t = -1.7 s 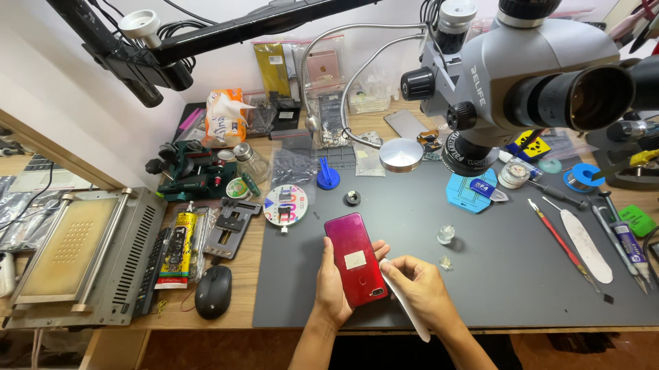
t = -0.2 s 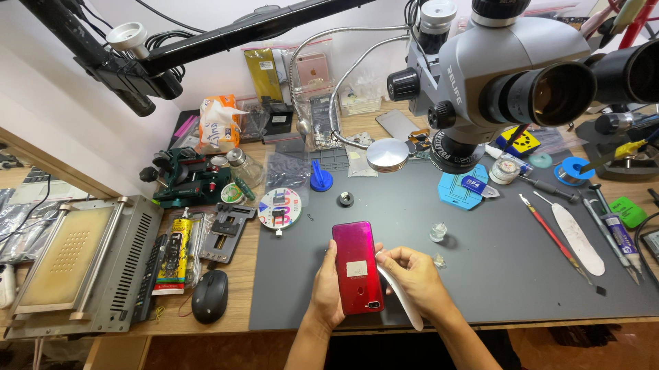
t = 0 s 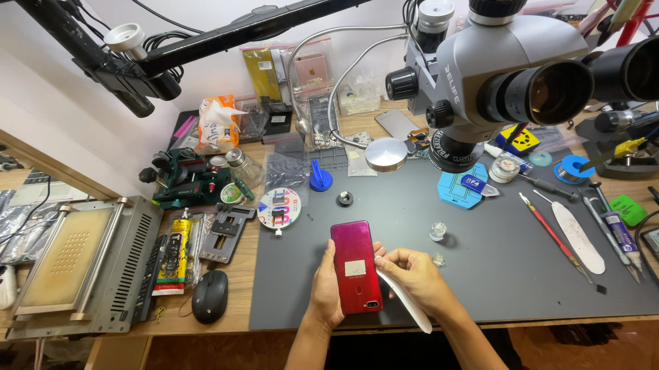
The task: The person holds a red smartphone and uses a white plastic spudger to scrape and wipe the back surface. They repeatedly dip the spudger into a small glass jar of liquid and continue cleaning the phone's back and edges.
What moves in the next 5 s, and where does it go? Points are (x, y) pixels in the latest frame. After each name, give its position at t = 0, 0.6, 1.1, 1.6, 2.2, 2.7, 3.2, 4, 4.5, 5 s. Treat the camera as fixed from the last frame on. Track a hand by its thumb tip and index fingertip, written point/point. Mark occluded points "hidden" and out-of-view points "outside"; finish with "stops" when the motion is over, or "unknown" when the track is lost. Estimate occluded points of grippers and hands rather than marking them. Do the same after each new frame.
red smartphone: (355, 267) (352, 266) (346, 261) (339, 260) stops
flat white plastic spudger: (406, 299) (413, 312) (414, 323) (405, 324) (400, 318) (393, 319) (390, 317) (402, 302) stops
small clear bottle of liquid: (438, 231) (438, 231) (438, 231) (438, 231) (438, 231) (438, 231) (438, 231) (423, 258) (410, 261) (434, 231)
left hand: (329, 240)/(373, 240) (326, 238)/(373, 243) (318, 240)/(355, 232) (307, 244)/(344, 232) (303, 248)/(345, 238) (306, 251)/(334, 234) (311, 251)/(329, 235) (311, 249)/(332, 230) stops
right hand: (376, 260)/(380, 273) (373, 276)/(384, 290) (375, 287)/(385, 300) (373, 283)/(380, 295) (378, 276)/(384, 299) (377, 277)/(374, 297) (377, 277)/(370, 295) (414, 265)/(408, 252) (407, 267)/(396, 256) (431, 241)/(438, 227)

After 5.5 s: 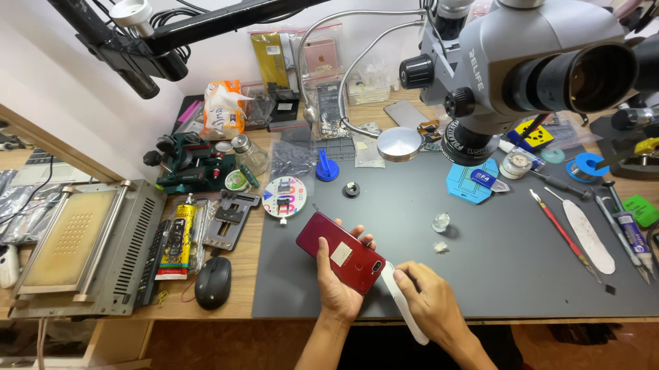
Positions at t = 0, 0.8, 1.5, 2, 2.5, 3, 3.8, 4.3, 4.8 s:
red smartphone: (341, 253) (339, 251) (341, 251) (342, 250) (345, 251) (364, 259) stops
flat white plastic spudger: (405, 303) (377, 295) (408, 268) (412, 275) (423, 291) (437, 309) (425, 305) (421, 301) (418, 298)
left hand: (319, 238)/(340, 223) (338, 237)/(338, 224) (343, 239)/(343, 225) (343, 239)/(342, 224) (343, 239)/(346, 223) (325, 236)/(378, 230) stops
right hand: (400, 273)/(394, 285) (376, 281)/(378, 297) (388, 260)/(390, 265) (393, 271)/(388, 275) (384, 306)/(378, 291) (407, 271)/(404, 281) (403, 271)/(404, 287) (404, 275)/(403, 280) (398, 265)/(394, 274)

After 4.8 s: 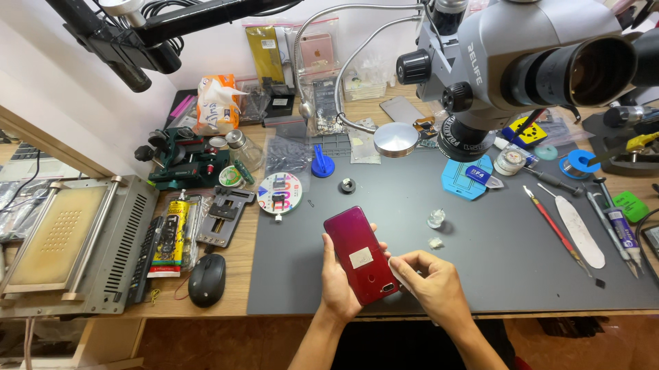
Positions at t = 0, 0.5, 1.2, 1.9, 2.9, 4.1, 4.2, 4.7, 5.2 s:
red smartphone: (360, 256) (372, 263) (374, 268) (369, 265) (370, 266) (375, 270) (375, 270) (371, 274) (378, 279)
flat white plastic spudger: (414, 293) (402, 270) (399, 254) (400, 266) (423, 303) (408, 276) (408, 275) (399, 269) (418, 276)
left hand: (323, 234)/(374, 228) (338, 234)/(392, 237) (343, 234)/(400, 254) (339, 232)/(393, 236) (338, 232)/(390, 237) (349, 235)/(405, 264) (348, 235)/(404, 264) (348, 237)/(395, 271) (341, 238)/(400, 252)
right hand: (393, 261)/(390, 270) (397, 247)/(392, 257) (398, 233)/(397, 247) (393, 245)/(382, 250) (394, 265)/(396, 274) (399, 235)/(396, 245) (398, 233)/(396, 244) (393, 238)/(393, 256) (399, 239)/(400, 256)

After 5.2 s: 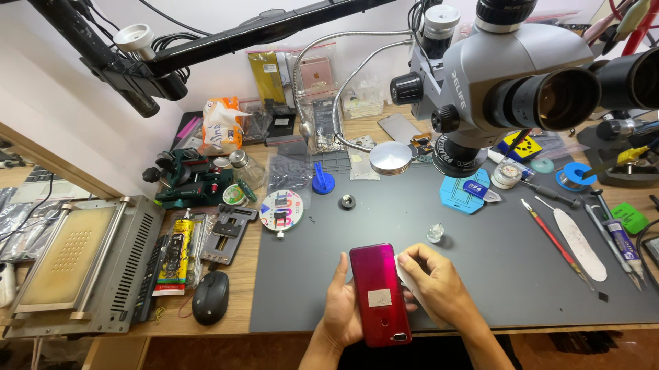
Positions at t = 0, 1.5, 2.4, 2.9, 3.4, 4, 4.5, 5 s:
flat white plastic spudger: (418, 292) (413, 306) (406, 306) (414, 300) stops
small clear bottle of liquid: (435, 233) (435, 233) (435, 233) (435, 233) (433, 249) (428, 252) (436, 237) (428, 233)
left hand: (342, 254)/(401, 267) (349, 256)/(385, 250) (351, 256)/(386, 250) (350, 256)/(383, 248) (352, 254)/(392, 253) (353, 255)/(394, 254) (352, 255)/(393, 253) (352, 254)/(390, 250)
right hand: (398, 255)/(401, 271) (390, 268)/(400, 289) (394, 264)/(399, 287) (432, 245)/(454, 231) (429, 255)/(421, 240) (423, 257)/(408, 247) (429, 246)/(437, 226) (439, 255)/(426, 267)

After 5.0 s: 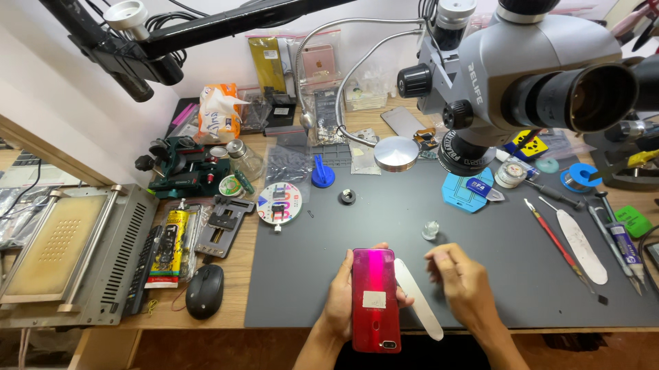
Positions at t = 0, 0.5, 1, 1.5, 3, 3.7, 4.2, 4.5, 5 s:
red smartphone: (376, 300) (374, 300) (371, 305) (370, 306) (366, 290) (366, 295) (367, 294) (368, 293) (373, 299)
flat white plastic spudger: (418, 299) (413, 301) (412, 308) (409, 309) (403, 302) (422, 294) (405, 272) (423, 266) (431, 266)
left hand: (352, 250)/(391, 247) (351, 251)/(388, 245) (355, 251)/(392, 254) (354, 253)/(389, 252) (361, 251)/(358, 244) (367, 256)/(364, 248) (364, 256)/(361, 248) (338, 239)/(361, 242) (335, 245)/(374, 243)
right hand: (441, 253)/(426, 265) (401, 263)/(411, 284) (397, 270)/(401, 290) (397, 271)/(403, 289) (385, 260)/(399, 278) (388, 267)/(389, 284) (396, 252)/(391, 272) (492, 263)/(454, 244) (399, 258)/(402, 277)

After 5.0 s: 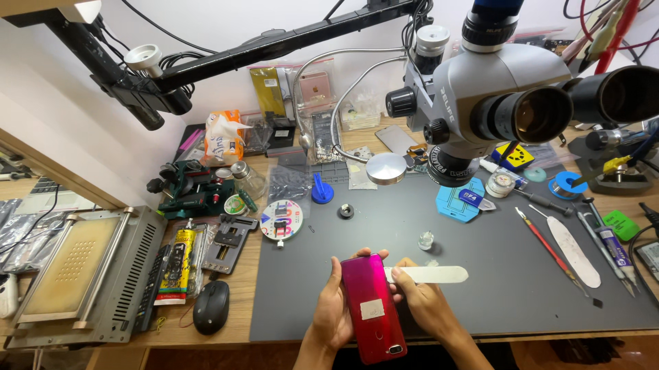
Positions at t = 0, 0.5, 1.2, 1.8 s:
flat white plastic spudger: (427, 274) (408, 278) (412, 270) (414, 269)
right hand: (397, 268)/(400, 286) (380, 266)/(367, 275) (382, 270)/(387, 292) (383, 272)/(386, 297)

